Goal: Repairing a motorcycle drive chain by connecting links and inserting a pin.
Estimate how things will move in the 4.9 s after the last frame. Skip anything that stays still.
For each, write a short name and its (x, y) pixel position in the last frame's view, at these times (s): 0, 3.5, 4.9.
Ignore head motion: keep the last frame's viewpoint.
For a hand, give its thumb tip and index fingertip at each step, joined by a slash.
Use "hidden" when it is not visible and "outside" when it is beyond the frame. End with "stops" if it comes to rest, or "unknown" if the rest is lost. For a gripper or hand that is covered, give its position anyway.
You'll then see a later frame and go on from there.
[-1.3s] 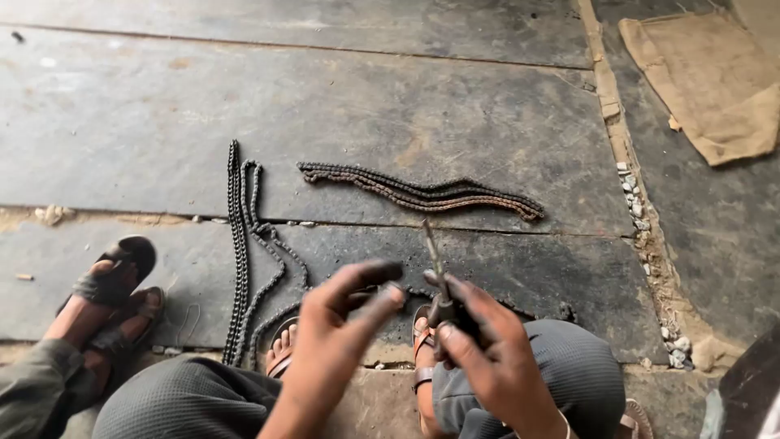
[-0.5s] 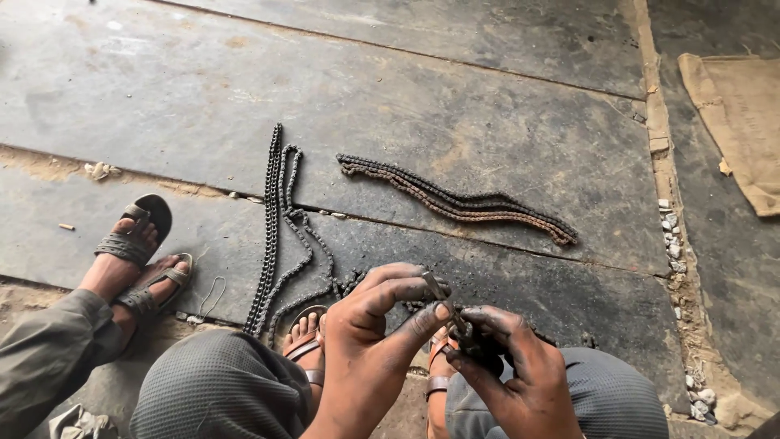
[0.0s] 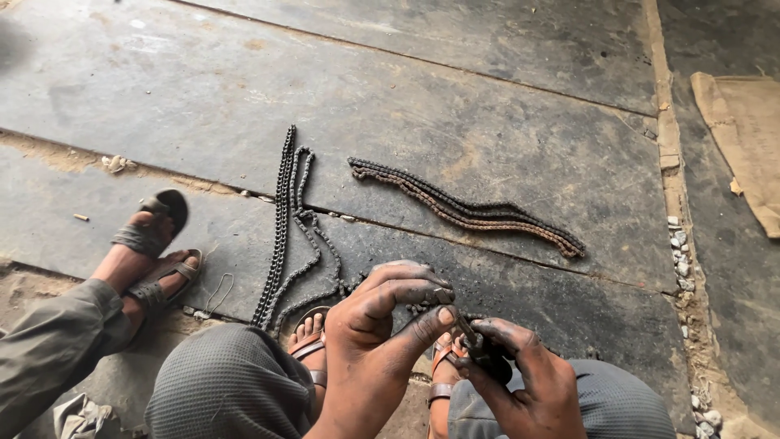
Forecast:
right hand: (466, 365)/(485, 325) (500, 299)/(508, 299) (439, 303)/(453, 298)

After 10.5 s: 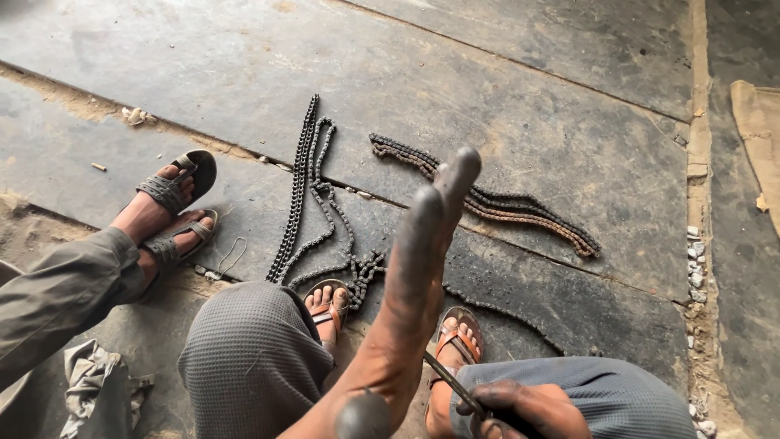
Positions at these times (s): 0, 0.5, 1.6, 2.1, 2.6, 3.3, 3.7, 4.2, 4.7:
black-handled flat screwdriver: (475, 406) (475, 402) (462, 410) (461, 412) (487, 384) (473, 393) (477, 391) (493, 389) (499, 390)
left hand: outside/(404, 300) outside/(376, 346) (317, 413)/(347, 230) (331, 415)/(353, 201) (351, 288)/(360, 177) (237, 265)/(339, 156) (247, 267)/(351, 157) (238, 312)/(333, 165) (307, 370)/(333, 189)
right hand: (486, 419)/(478, 400) (493, 421)/(481, 395) (471, 425)/(469, 398) (468, 427)/(464, 398) (492, 409)/(484, 385) (478, 418)/(467, 385) (480, 413)/(471, 371) (494, 411)/(512, 363) (504, 405)/(505, 372)

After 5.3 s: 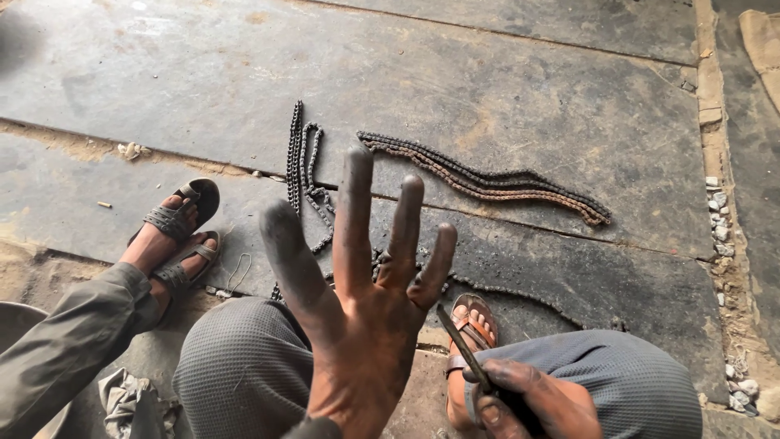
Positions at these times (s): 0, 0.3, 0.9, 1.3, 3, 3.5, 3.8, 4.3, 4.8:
black-handled flat screwdriver: (483, 380) (482, 379) (480, 382) (483, 376) (477, 391) (469, 397) (464, 401) (455, 409) (456, 402)
left hand: (287, 359)/(266, 198) (280, 262)/(345, 176) (275, 300)/(343, 191) (274, 317)/(351, 195) (378, 312)/(423, 210) (201, 275)/(308, 159) (236, 263)/(340, 165) (243, 375)/(275, 189) (429, 350)/(374, 234)
right hand: (486, 398)/(483, 362) (487, 396)/(485, 361) (482, 401)/(477, 364) (483, 401)/(484, 355) (508, 385)/(499, 394) unknown

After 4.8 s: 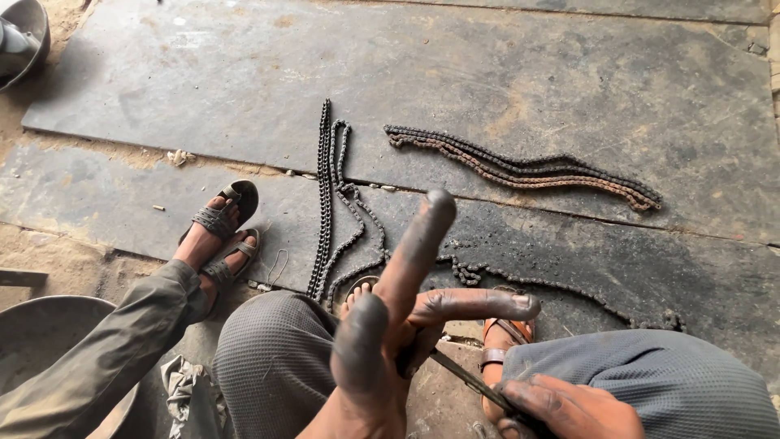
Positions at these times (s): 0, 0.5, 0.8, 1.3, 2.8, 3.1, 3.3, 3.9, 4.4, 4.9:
black-handled flat screwdriver: (494, 398) (487, 388) (496, 389) (516, 393) (511, 397) (510, 402) (510, 406) (512, 403) (507, 399) (516, 398)
left hand: (448, 358)/(383, 235) (468, 414)/(492, 301) (488, 412)/(539, 359) (285, 388)/(289, 194) (256, 322)/(353, 174) (267, 306)/(374, 178) (267, 310)/(376, 181) (248, 311)/(352, 176) (247, 310)/(352, 171) (292, 404)/(336, 205)
right hand: (516, 421)/(509, 381) (524, 421)/(506, 379) (518, 414)/(512, 377) (546, 413)/(537, 379) (554, 415)/(540, 387) (546, 420)/(530, 388) (538, 426)/(526, 389) (540, 421)/(533, 387) stops

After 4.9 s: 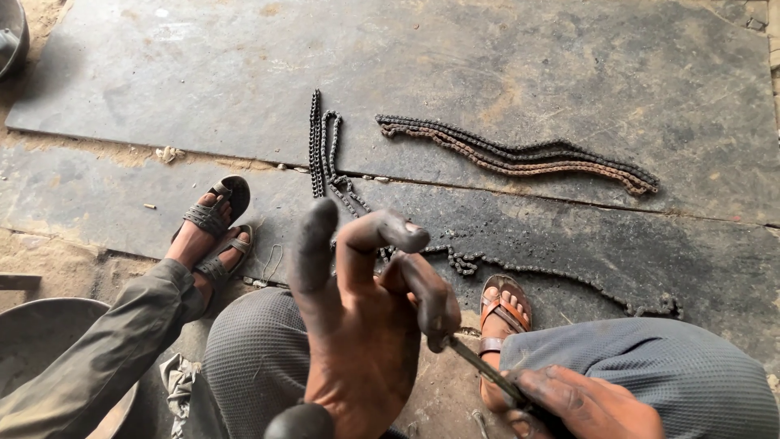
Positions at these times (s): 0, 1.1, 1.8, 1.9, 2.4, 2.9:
black-handled flat screwdriver: (512, 391) (517, 392) (529, 390) (532, 385) (535, 380) (535, 374)
left hand: (261, 412)/(312, 203) (304, 323)/(413, 318) (315, 324)/(434, 299) (319, 330)/(435, 299) (331, 355)/(434, 301) (347, 374)/(430, 297)
right hand: (536, 414)/(524, 376) (558, 389)/(544, 383) (546, 394)/(542, 376) (548, 405)/(546, 373) (550, 402)/(568, 364) (540, 389)/(558, 363)

